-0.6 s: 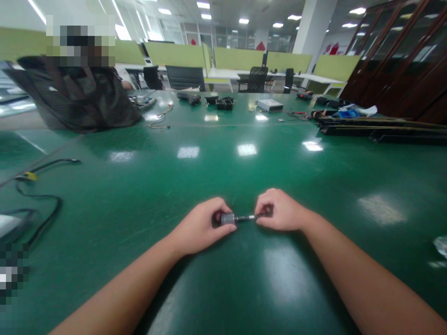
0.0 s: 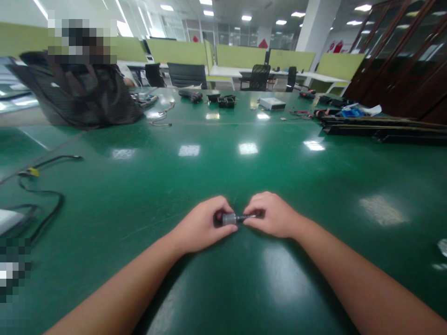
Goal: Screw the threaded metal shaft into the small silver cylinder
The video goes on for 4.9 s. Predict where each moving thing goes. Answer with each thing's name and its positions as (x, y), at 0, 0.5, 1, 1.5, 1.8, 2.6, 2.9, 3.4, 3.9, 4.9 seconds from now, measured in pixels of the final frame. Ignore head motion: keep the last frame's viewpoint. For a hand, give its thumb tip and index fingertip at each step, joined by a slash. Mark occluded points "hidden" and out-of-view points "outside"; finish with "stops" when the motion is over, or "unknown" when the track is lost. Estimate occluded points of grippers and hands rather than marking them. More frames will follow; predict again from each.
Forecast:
right hand: (245, 223)/(244, 221) (244, 226)/(239, 222) (242, 226)/(238, 224) (244, 226)/(241, 225) (244, 227)/(243, 225) (255, 223)/(257, 221) (262, 220)/(263, 219) (245, 226)/(240, 221) (242, 225)/(239, 223) (246, 226)/(245, 224)

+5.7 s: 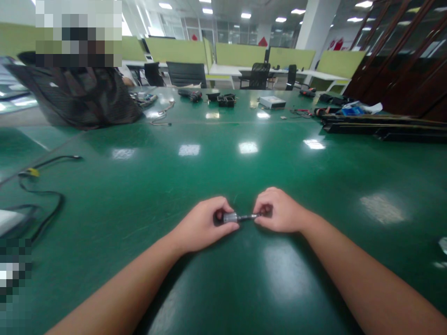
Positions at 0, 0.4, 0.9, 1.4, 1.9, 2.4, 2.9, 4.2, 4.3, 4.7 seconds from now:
right hand: (257, 220)/(258, 219) (263, 218)/(263, 217) (253, 220)/(253, 218) (246, 224)/(242, 220) (242, 224)/(240, 222) (243, 224)/(242, 222) (245, 225)/(243, 223) (266, 217)/(264, 214) (264, 218)/(263, 216) (245, 227)/(241, 221)

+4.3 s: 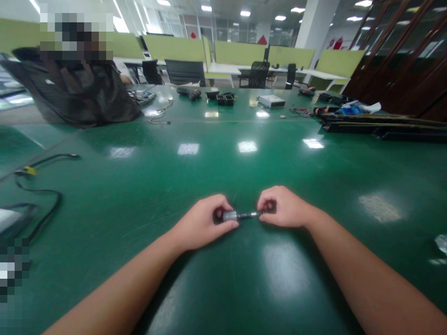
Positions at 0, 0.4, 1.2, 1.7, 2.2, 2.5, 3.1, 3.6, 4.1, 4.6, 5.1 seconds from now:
right hand: (263, 217)/(262, 214) (244, 226)/(240, 219) (241, 222)/(239, 219) (241, 222)/(240, 221) (244, 222)/(242, 221) (247, 222)/(245, 220) (264, 215)/(262, 213) (241, 225)/(238, 217) (240, 220)/(238, 219) (242, 221)/(241, 220) (246, 222)/(245, 220)

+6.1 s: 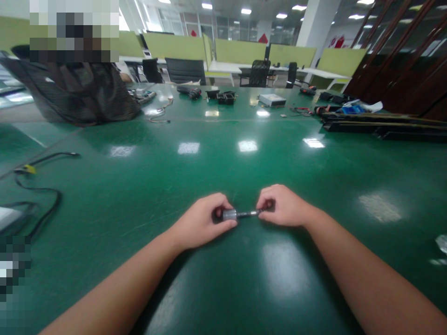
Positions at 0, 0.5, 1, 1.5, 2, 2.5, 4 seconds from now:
right hand: (261, 216)/(260, 215) (259, 217)/(257, 216) (248, 223)/(240, 215) (243, 220)/(241, 218) (243, 220)/(239, 214) (242, 220)/(240, 219) (257, 219)/(255, 217)

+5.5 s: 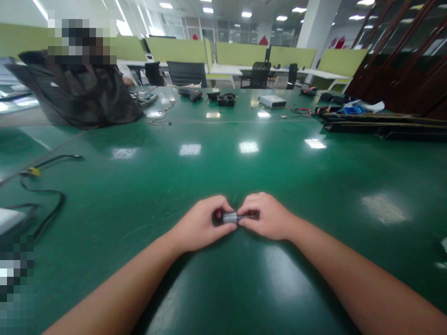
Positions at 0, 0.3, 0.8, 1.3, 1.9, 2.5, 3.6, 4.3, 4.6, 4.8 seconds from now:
right hand: (240, 223)/(237, 220) (241, 223)/(238, 221) (243, 223)/(240, 221) (246, 223)/(243, 221) (252, 222)/(251, 220) (263, 218)/(261, 217) (242, 224)/(240, 221) (244, 225)/(244, 223) (246, 224)/(246, 222) (248, 223)/(248, 221)

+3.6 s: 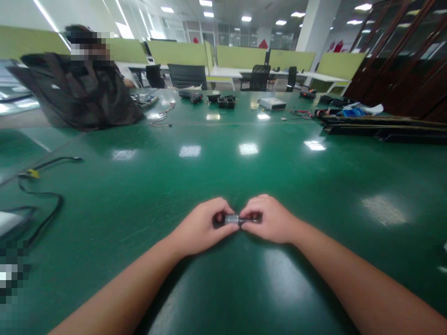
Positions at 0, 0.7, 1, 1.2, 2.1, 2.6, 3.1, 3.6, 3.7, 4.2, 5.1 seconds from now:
right hand: (243, 227)/(240, 224) (245, 228)/(245, 225) (247, 227)/(246, 225) (249, 226)/(249, 224) (257, 223)/(255, 221) (248, 224)/(241, 220) (242, 225)/(239, 224) (244, 226)/(242, 225) (245, 226)/(243, 226) (244, 228)/(245, 226) (259, 224)/(260, 222)

